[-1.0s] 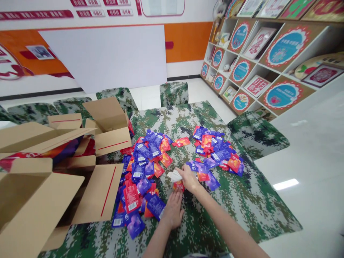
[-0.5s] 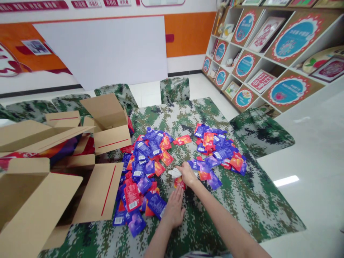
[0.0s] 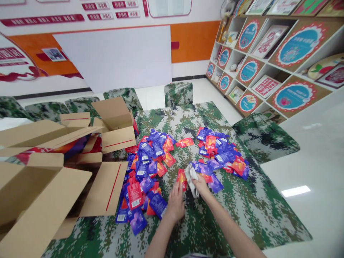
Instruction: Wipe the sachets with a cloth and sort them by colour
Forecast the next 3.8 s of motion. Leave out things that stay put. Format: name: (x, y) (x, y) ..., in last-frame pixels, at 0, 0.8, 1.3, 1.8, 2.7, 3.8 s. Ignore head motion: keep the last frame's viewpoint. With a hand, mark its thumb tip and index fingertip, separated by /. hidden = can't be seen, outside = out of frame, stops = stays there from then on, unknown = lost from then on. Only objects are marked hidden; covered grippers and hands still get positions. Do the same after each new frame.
white cloth: (191, 179) (194, 182) (194, 178) hidden hidden (187, 188)
red sachet: (182, 180) (178, 176) (180, 178) (180, 172) (179, 172) (178, 176)
left hand: (182, 205)/(182, 184) (180, 182)/(179, 177) (180, 200)/(180, 182) (186, 208)/(185, 191) (186, 206)/(185, 190) (179, 185)/(179, 178)

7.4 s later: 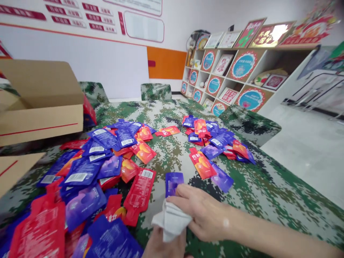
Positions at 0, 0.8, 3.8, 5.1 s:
white cloth: (171, 219) (172, 211) (249, 202) (187, 226)
red sachet: (202, 163) (202, 163) (190, 191) (184, 183)
left hand: (182, 253)/(183, 220) outside/(205, 248) (215, 247)/(216, 210) outside/(221, 235)
right hand: (187, 217)/(169, 215) (183, 209)/(178, 204) (251, 202)/(239, 186) (200, 223)/(194, 219)

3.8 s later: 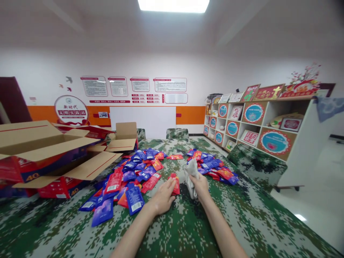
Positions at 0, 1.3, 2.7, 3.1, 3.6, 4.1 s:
white cloth: (191, 177) (165, 189) (187, 178) (185, 178) (163, 189) (166, 172)
red sachet: (175, 185) (170, 177) (170, 181) (171, 186) (168, 179) (168, 187)
left hand: (174, 197)/(177, 181) (174, 207)/(178, 193) (167, 183)/(170, 176) (171, 196)/(171, 187) (174, 210)/(177, 195) (173, 209)/(176, 193)
right hand: (189, 174)/(188, 170) (171, 188)/(170, 189) (189, 177)/(184, 172) (188, 178)/(182, 174) (169, 188)/(168, 190) (174, 174)/(170, 174)

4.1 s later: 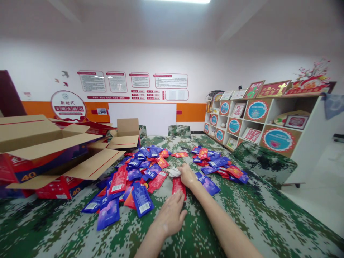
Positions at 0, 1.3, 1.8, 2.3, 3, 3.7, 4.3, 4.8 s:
white cloth: (174, 172) (196, 179) (201, 181) (202, 179) (214, 165) (196, 178) (175, 181) (176, 195)
red sachet: (178, 188) (181, 187) (166, 165) (159, 167) (151, 169) stops
purple sachet: (208, 184) (208, 184) (208, 184) (209, 187) (210, 190) (180, 191) (181, 194) (178, 184)
left hand: (186, 213)/(187, 195) (192, 203)/(185, 183) (168, 178)/(174, 167) (158, 174)/(157, 169) (221, 198)/(222, 186) (187, 211)/(193, 193) (188, 218)/(193, 201) (188, 219)/(194, 205)
right hand: (183, 174)/(178, 174) (195, 176)/(191, 171) (201, 178)/(198, 174) (201, 175)/(199, 171) (212, 162)/(212, 159) (196, 178)/(190, 174) (184, 181)/(180, 182) (184, 193)/(181, 194)

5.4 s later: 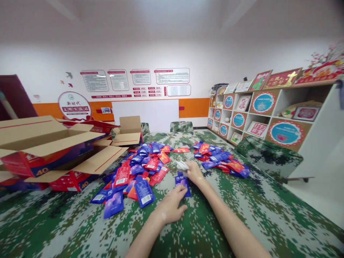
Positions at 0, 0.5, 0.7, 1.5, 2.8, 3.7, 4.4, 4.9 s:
white cloth: (182, 166) (200, 171) (201, 170) (174, 183) (185, 166) (200, 175) (197, 170) (197, 168)
purple sachet: (182, 185) (181, 177) (180, 174) (178, 174) (180, 184) (154, 163) hidden hidden
left hand: (188, 208)/(190, 188) (192, 191)/(190, 179) (181, 185)/(184, 181) (187, 207)/(188, 191) (185, 197)/(181, 180) (153, 164)/(153, 159) (170, 160)/(171, 151) (185, 152)/(183, 149)
right hand: (189, 170)/(184, 167) (199, 170)/(197, 165) (200, 169)/(199, 165) (183, 182)/(180, 183) (191, 170)/(185, 168) (205, 177)/(196, 170) (203, 174)/(195, 172) (203, 172)/(197, 169)

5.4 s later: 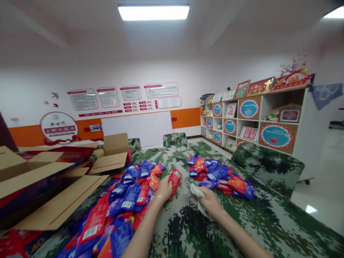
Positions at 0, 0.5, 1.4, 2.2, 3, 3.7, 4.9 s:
white cloth: (197, 196) (196, 213) (174, 200) (183, 193) (197, 204) (163, 234) (168, 200)
red sachet: (174, 181) (182, 228) (175, 231) (177, 230) (175, 219) (171, 216) (172, 228)
left hand: (171, 182)/(173, 177) (179, 234)/(179, 218) outside/(184, 245) outside/(185, 237) (174, 228)/(174, 213) outside/(180, 247) outside/(179, 244)
right hand: (201, 198)/(193, 195) (199, 212)/(191, 205) (183, 204)/(178, 204) (188, 199)/(181, 195) (197, 202)/(193, 192) (174, 232)/(171, 232) (177, 200)/(174, 201)

